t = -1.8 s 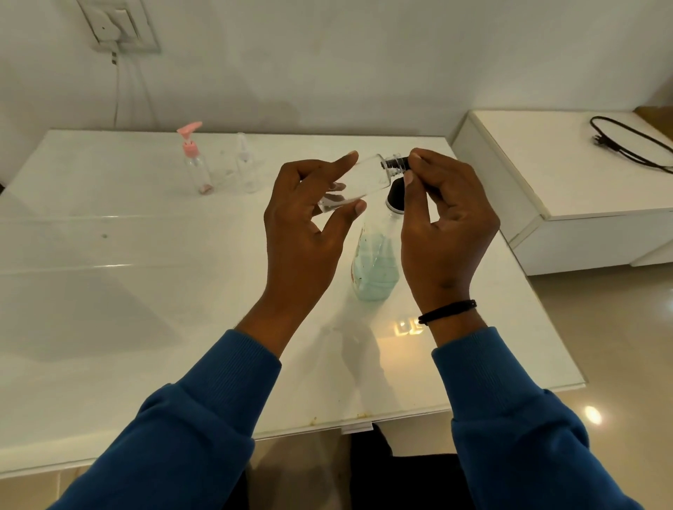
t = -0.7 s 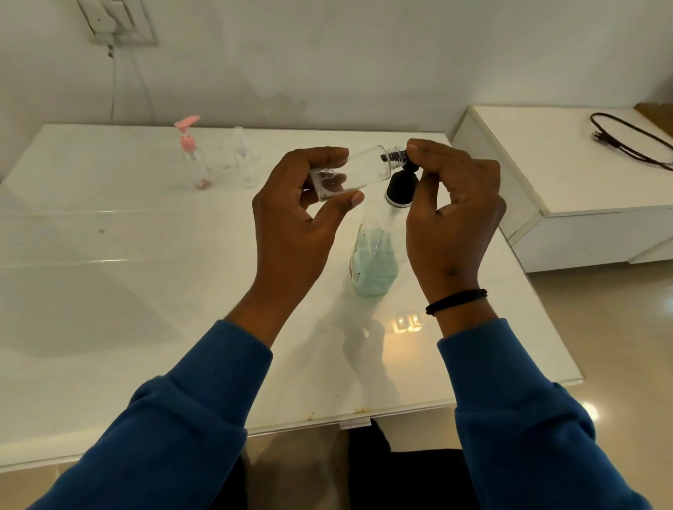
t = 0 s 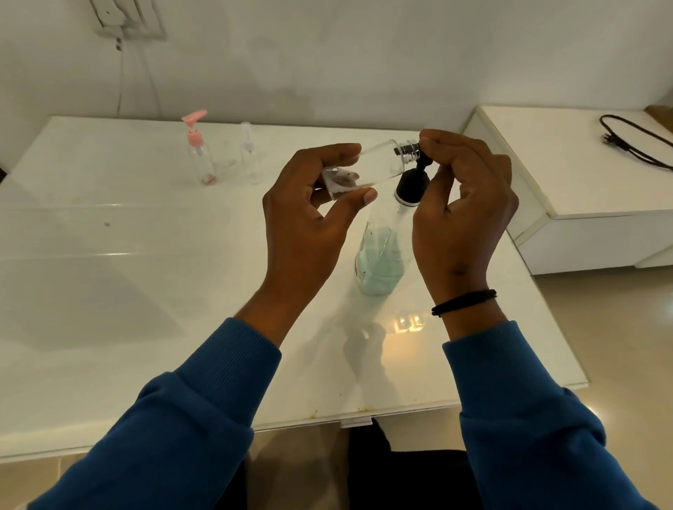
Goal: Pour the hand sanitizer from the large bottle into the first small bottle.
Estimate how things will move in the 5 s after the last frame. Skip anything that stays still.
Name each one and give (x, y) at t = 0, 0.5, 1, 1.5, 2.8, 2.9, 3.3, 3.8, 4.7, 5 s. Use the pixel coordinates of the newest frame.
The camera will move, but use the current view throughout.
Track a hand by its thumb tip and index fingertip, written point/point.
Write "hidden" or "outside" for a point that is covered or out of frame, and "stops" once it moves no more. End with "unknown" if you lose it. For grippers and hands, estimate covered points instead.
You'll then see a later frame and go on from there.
right hand: (449, 173)/(428, 142) (450, 171)/(428, 143) (447, 172)/(426, 143) (449, 173)/(426, 146) (437, 179)/(424, 152) (438, 174)/(426, 147) (442, 177)/(424, 149) (442, 171)/(425, 143) (436, 170)/(421, 146) (434, 181)/(422, 155)

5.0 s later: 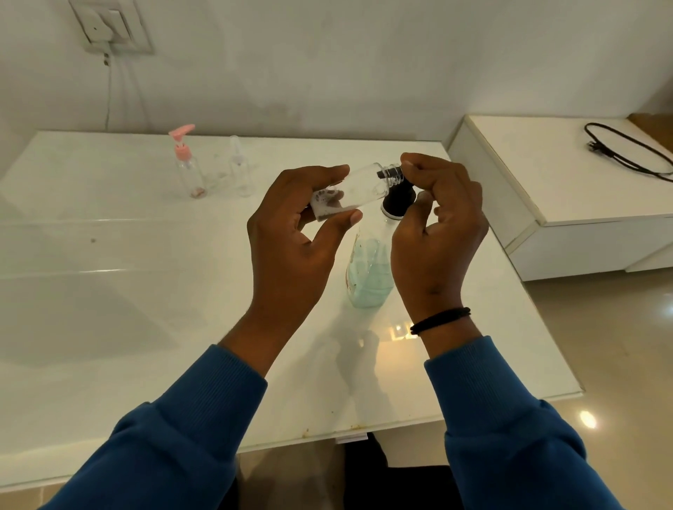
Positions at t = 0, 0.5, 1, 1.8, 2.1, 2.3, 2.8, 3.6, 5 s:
right hand: (421, 194)/(409, 168) (426, 197)/(411, 166) (423, 191)/(410, 163) (427, 196)/(410, 169) (431, 185)/(409, 162) (426, 190)/(409, 166) (421, 193)/(409, 166) (422, 184)/(408, 164) (436, 181)/(410, 152)

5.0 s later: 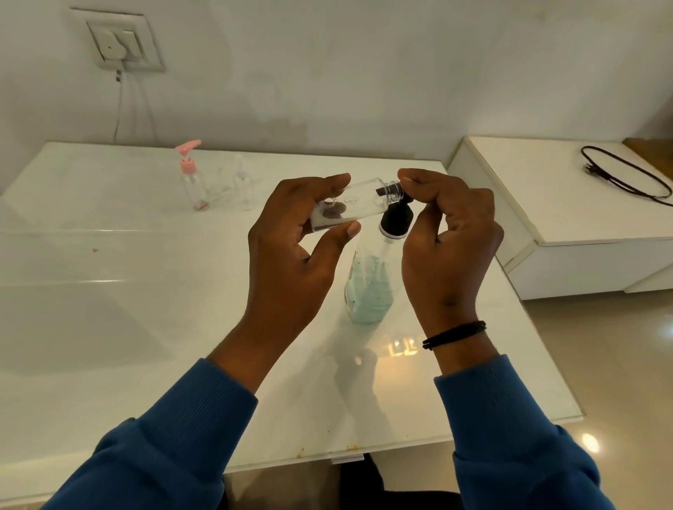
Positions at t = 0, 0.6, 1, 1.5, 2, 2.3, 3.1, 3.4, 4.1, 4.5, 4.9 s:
left hand: (353, 216)/(336, 180) (354, 217)/(337, 180) (356, 220)/(336, 184) (355, 217)/(338, 182) (355, 220)/(335, 184) (353, 221)/(334, 187) (355, 225)/(336, 191) (354, 223)/(335, 189) (355, 228)/(336, 194) (353, 226)/(335, 192) (349, 222)/(330, 190)
right hand: (435, 203)/(410, 174) (433, 205)/(409, 179) (434, 204)/(411, 176) (433, 208)/(410, 177) (431, 210)/(410, 177) (427, 208)/(407, 177) (420, 209)/(410, 182) (424, 195)/(410, 173) (421, 204)/(409, 178) (419, 204)/(409, 180) (417, 210)/(407, 182)

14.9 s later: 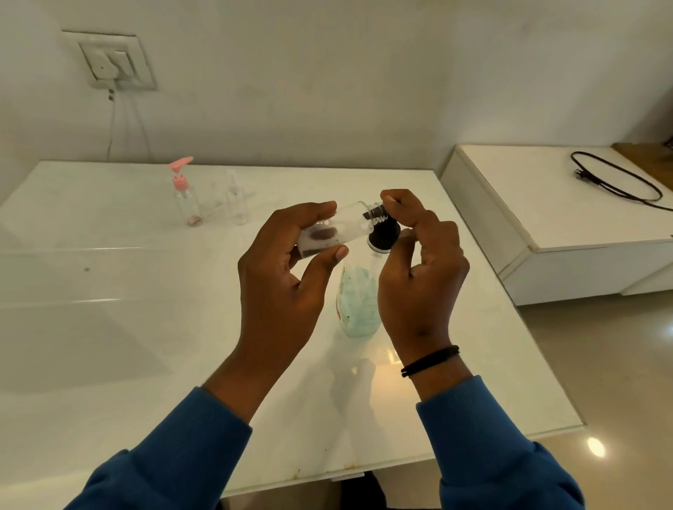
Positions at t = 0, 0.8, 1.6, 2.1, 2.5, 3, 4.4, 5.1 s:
right hand: (401, 226)/(396, 194) (410, 223)/(399, 189) (415, 218)/(399, 187) (419, 221)/(399, 188) (419, 220)/(394, 189) stops

